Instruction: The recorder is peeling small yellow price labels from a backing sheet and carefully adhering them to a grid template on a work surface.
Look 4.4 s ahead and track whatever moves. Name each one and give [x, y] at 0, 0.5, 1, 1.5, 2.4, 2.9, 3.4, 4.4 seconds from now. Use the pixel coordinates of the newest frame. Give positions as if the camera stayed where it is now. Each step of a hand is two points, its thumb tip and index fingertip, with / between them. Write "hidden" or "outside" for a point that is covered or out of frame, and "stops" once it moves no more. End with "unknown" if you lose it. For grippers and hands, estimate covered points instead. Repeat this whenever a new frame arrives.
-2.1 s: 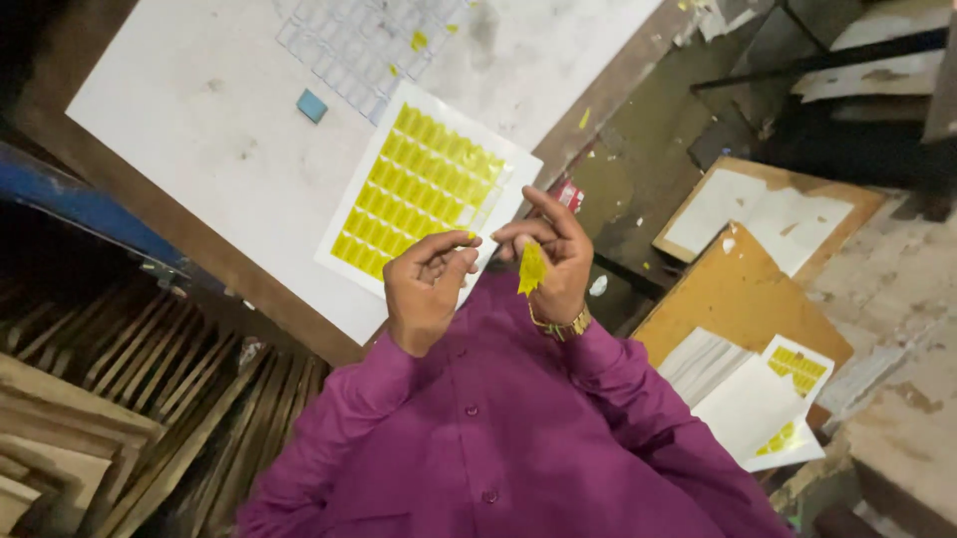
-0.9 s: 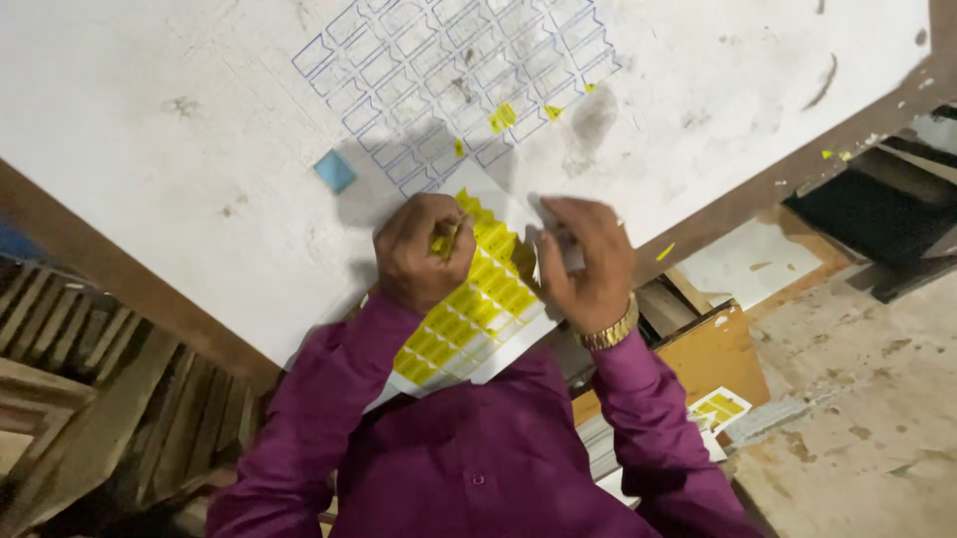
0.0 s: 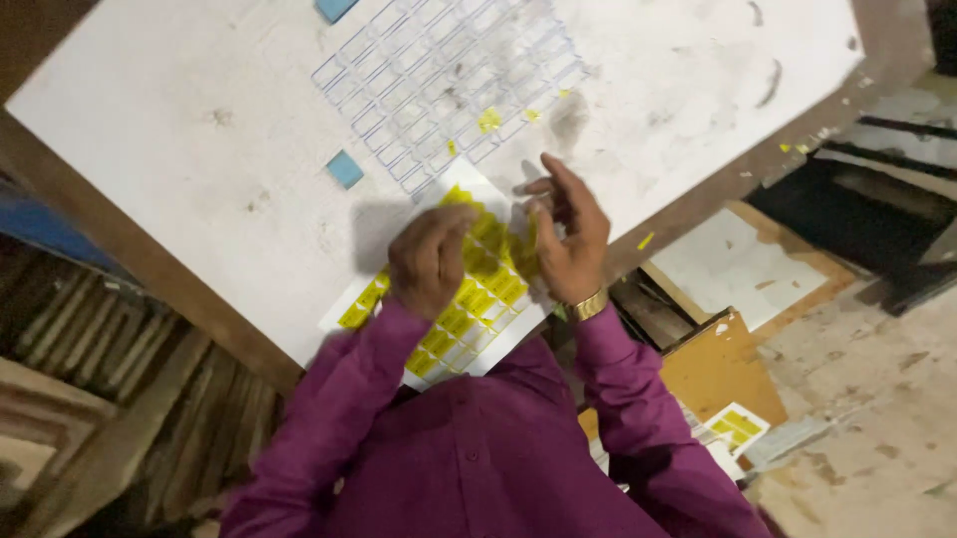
white backing sheet of yellow price labels: [446, 279] [446, 279] [446, 279] [446, 279] [487, 288] [481, 294] [483, 303] [486, 290]
left hand: [459, 216]/[463, 211] [512, 347]/[529, 344] [544, 354]/[521, 370] [561, 397]/[564, 394] [525, 341]/[558, 311] [549, 353]/[570, 350] [555, 364]/[567, 359] [540, 360]/[555, 357]
right hand: [535, 206]/[542, 160] [570, 338]/[602, 300] [604, 361]/[616, 343] [604, 378]/[603, 355] [562, 335]/[561, 314] [560, 361]/[558, 332] [563, 375]/[578, 328] [550, 367]/[558, 339]

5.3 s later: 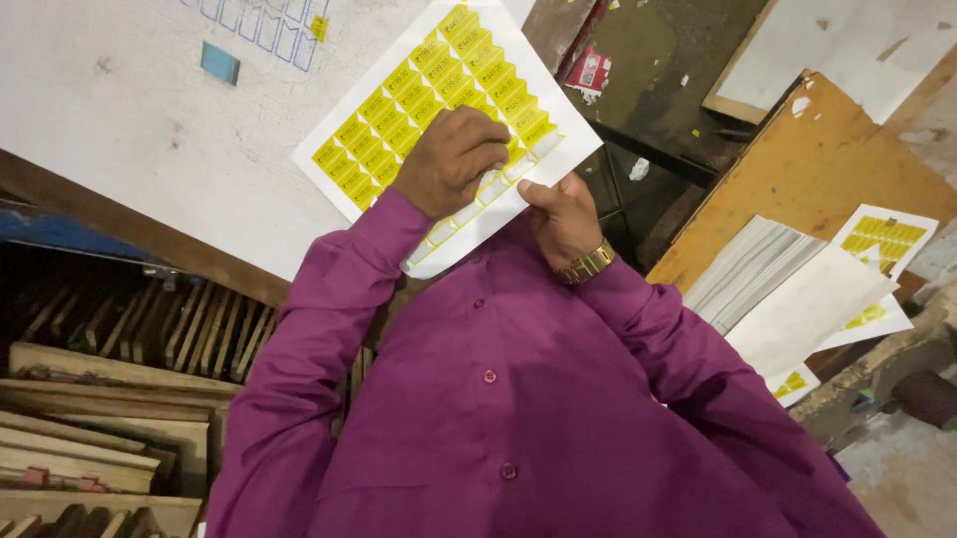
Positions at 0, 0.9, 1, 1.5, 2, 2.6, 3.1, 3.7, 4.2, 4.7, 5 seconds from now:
white backing sheet of yellow price labels: [444, 127] [442, 132] [447, 130] [327, 142] stops
yellow price label: [513, 151] [525, 154] [533, 157] [525, 193] [513, 184] [475, 206] [447, 194] hidden hidden hidden hidden
left hand: [500, 165]/[501, 157] [513, 166]/[510, 157] [520, 172]/[518, 163] [508, 205]/[515, 194] [506, 197]/[485, 170] [459, 204]/[443, 188] [440, 196]/[427, 180] outside outside outside outside
right hand: [524, 183]/[520, 151] [526, 157]/[536, 139] [533, 154]/[555, 122] [543, 186]/[530, 161] [524, 190]/[532, 146] [527, 216]/[565, 162] [459, 193]/[450, 180] outside outside outside outside

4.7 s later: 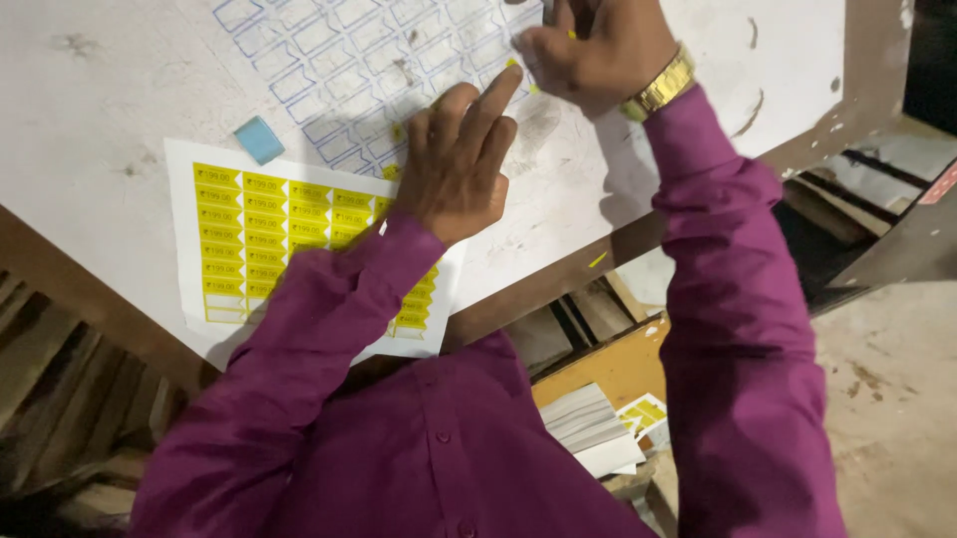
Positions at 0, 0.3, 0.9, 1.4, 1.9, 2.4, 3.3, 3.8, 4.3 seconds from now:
white backing sheet of yellow price labels: [311, 248] [311, 248] [311, 248] [311, 248] [311, 248] [355, 257] [393, 302] [400, 297] [403, 300]
yellow price label: hidden hidden [494, 357] [477, 402] [464, 367] [451, 368] [486, 385] [486, 373] [490, 371]
left hand: [486, 168]/[500, 132] [476, 168]/[485, 146] [479, 354]/[467, 344] [468, 396]/[454, 373] [416, 349]/[432, 339] [345, 295]/[355, 269] [471, 379]/[474, 373] [475, 366]/[482, 363] [479, 366]/[481, 363]
right hand: [531, 40]/[552, 45] [509, 63]/[556, 49] [496, 369]/[519, 332] [477, 376]/[497, 345] [452, 354]/[451, 344] [445, 352]/[465, 344] [479, 364]/[502, 327] [482, 353]/[496, 326] [485, 351]/[497, 327]

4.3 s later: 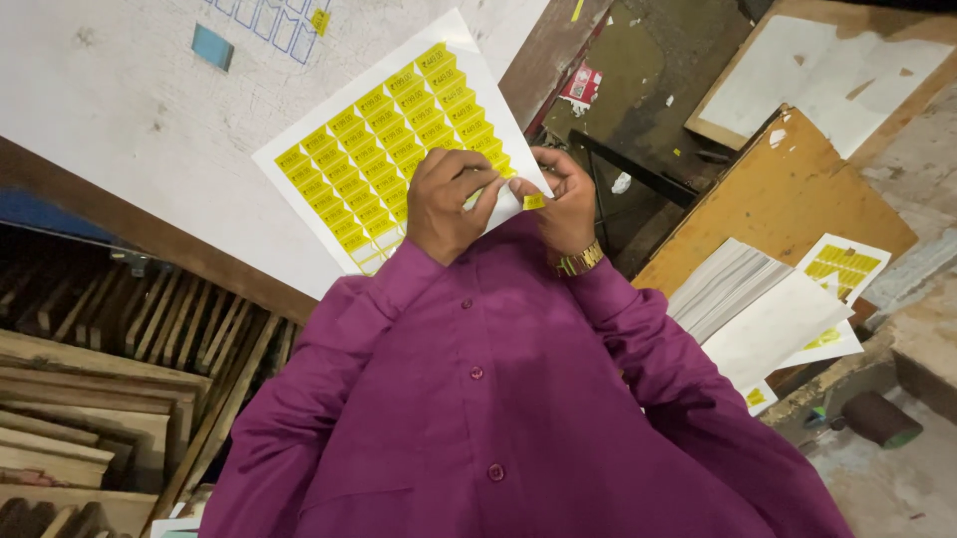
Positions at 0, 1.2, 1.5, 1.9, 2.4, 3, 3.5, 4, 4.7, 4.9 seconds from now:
white backing sheet of yellow price labels: [399, 151] [390, 149] [386, 152] [393, 152] [371, 175] stops
yellow price label: [534, 202] [522, 205] [529, 202] [528, 197] [527, 190] [525, 181] [513, 81] [509, 58] [481, 72] [471, 74]
thin yellow sticker strip: hidden hidden hidden hidden hidden [473, 170] [448, 65] [432, 67] [485, 17] [488, 1]
left hand: [498, 185]/[495, 179] [487, 201]/[482, 175] [475, 200]/[479, 175] [482, 194]/[473, 170] [458, 171]/[443, 149] [459, 175]/[442, 146] [422, 95]/[401, 61] [426, 74]/[400, 35] [411, 60]/[396, 28] [402, 68]/[390, 29]
right hand: [516, 180]/[525, 152] [506, 181]/[514, 158] [521, 171]/[537, 142] [497, 193]/[497, 142] [500, 199]/[509, 175] [494, 152]/[493, 153] [468, 57]/[464, 45] [466, 26]/[465, 32] [455, 27]/outside [465, 32]/[438, 10]

